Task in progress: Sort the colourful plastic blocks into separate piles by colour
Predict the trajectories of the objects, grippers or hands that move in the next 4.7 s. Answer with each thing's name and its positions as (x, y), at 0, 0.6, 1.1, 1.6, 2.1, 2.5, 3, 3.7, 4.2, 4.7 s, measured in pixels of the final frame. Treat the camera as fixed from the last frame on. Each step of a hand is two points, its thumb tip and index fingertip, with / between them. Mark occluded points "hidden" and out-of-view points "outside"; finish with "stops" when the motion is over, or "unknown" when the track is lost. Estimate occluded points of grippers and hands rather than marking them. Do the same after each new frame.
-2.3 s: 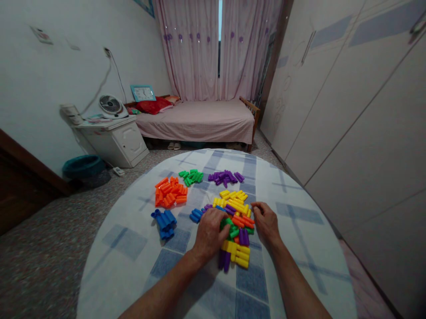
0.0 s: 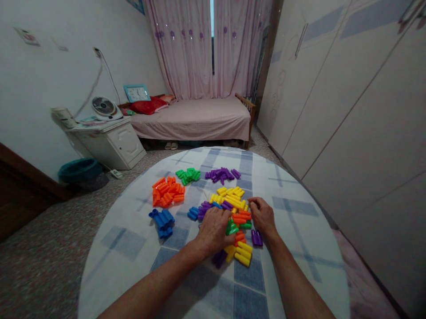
green block: (232, 228) (196, 183) (192, 186) stops
blue block: (193, 214) (193, 214) (196, 215) (187, 217) (152, 227) hidden hidden hidden hidden hidden
blue block: (211, 218) (211, 218) (211, 218) (211, 218) (211, 218) (211, 218) (211, 218) (212, 218) (153, 231) (155, 228)
left hand: (236, 234)/(231, 220) (198, 186)/(196, 181) (194, 221)/(201, 208) (188, 225)/(186, 216) (154, 230)/(147, 223) (152, 214)/(151, 206) (178, 220)/(180, 211) (213, 223)/(213, 214) (154, 237)/(152, 229) (163, 229)/(166, 220)

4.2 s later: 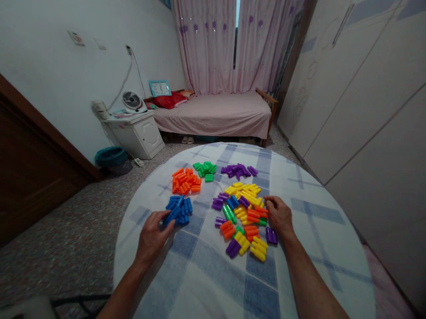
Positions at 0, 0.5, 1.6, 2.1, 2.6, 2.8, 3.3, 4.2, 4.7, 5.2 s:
blue block: (233, 202) (233, 202) (202, 209) (189, 219) (192, 217) (192, 217) hidden hidden hidden hidden
green block: (229, 214) (229, 214) (229, 214) (229, 214) (233, 217) (233, 217) (232, 219) (215, 173) stops
left hand: (174, 219)/(172, 212) (183, 213)/(185, 206) (203, 209)/(205, 204) (191, 218)/(193, 211) (229, 218)/(234, 212) (229, 217)/(234, 212) (225, 219)/(227, 216) (212, 176)/(212, 172) (240, 254)/(242, 233) (247, 247)/(252, 232)

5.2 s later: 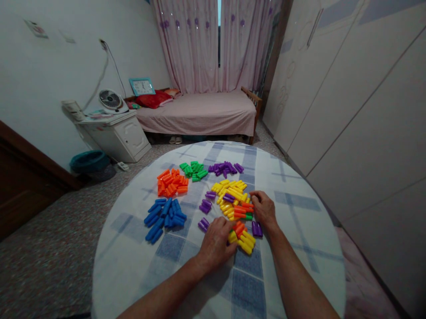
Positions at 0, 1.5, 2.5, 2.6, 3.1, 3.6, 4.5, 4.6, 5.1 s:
green block: hidden (221, 230) (202, 175) (198, 177) stops
joined purple and yellow blocks: (232, 237) (224, 244) (231, 258) stops
left hand: (235, 243)/(238, 227) (220, 228)/(225, 227) (202, 179)/(203, 173) (208, 191)/(211, 186) (248, 220)/(253, 216) (252, 214)/(252, 209) (248, 217)/(251, 213) (248, 216)/(250, 213) (242, 215)/(244, 211)

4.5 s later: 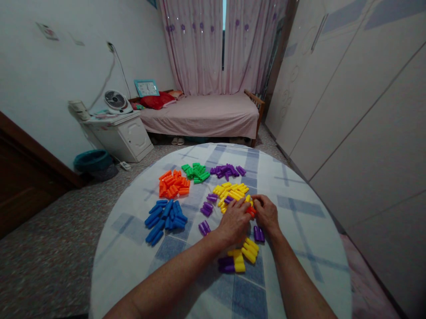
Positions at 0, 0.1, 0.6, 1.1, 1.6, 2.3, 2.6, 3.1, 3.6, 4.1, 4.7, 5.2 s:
green block: hidden hidden hidden (237, 211) (243, 217) (165, 214) (161, 217) (157, 223) stops
yellow block: hidden hidden hidden hidden hidden hidden hidden hidden hidden (240, 188) (247, 192) (281, 203)
left hand: (250, 221)/(253, 217) (250, 220)/(252, 217) (244, 219)/(246, 215) (244, 224)/(241, 217) (244, 221)/(241, 211) (166, 220)/(164, 210) (164, 221)/(163, 211) (213, 203)/(212, 196) (212, 199)/(215, 196) (210, 197)/(214, 199) stops
right hand: (256, 200)/(251, 198) (256, 200)/(251, 198) (257, 200)/(251, 198) (257, 200)/(251, 198) (257, 200)/(251, 198) (257, 200)/(252, 198) (256, 200)/(252, 198) (257, 200)/(252, 198) (250, 204)/(245, 204) (249, 194)/(242, 182) (252, 196)/(247, 193) (291, 207)/(288, 195)

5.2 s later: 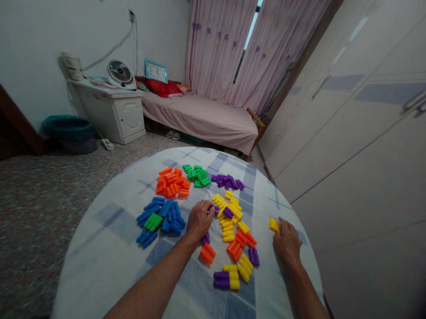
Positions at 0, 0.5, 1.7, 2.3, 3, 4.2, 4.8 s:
yellow block: (230, 196) (229, 194) (271, 216) (268, 216) (268, 216) hidden hidden
yellow block: hidden hidden (236, 209) (235, 209) (244, 214) (271, 219) (271, 219)
right hand: (281, 230)/(279, 218) (230, 197)/(233, 192) (269, 216)/(272, 214) (235, 216)/(234, 204) (245, 216)/(244, 208) (247, 202)/(245, 196) (216, 202)/(218, 195)

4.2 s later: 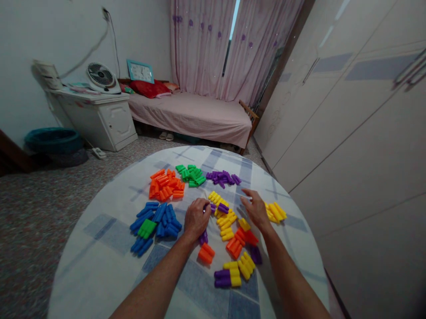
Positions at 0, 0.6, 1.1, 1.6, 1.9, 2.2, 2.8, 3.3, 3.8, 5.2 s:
yellow block: (214, 198) (212, 196) (240, 195) (248, 202) (249, 203) (249, 203) (249, 203) (248, 203) hidden (261, 201)
yellow block: hidden hidden (221, 205) (221, 205) (222, 204) (222, 207) (245, 211) (249, 211) hidden (262, 210)
purple block: (212, 207) (212, 207) (212, 207) (212, 207) (212, 207) (212, 207) (212, 207) (212, 207) (212, 207) (224, 194)
left hand: (208, 206)/(211, 206) (208, 205)/(211, 203) (209, 206)/(211, 205) (209, 206)/(211, 205) (209, 206)/(211, 205) (208, 205)/(211, 205) (209, 206)/(211, 205) (209, 206)/(211, 205) (209, 206)/(211, 205) (222, 198)/(227, 193)
right hand: (243, 197)/(241, 191) (213, 199)/(214, 193) (244, 195)/(241, 195) (246, 204)/(243, 197) (224, 210)/(222, 201) (221, 212)/(220, 199) (253, 207)/(251, 202) (251, 212)/(247, 202) (251, 204)/(248, 196) (250, 215)/(244, 212)

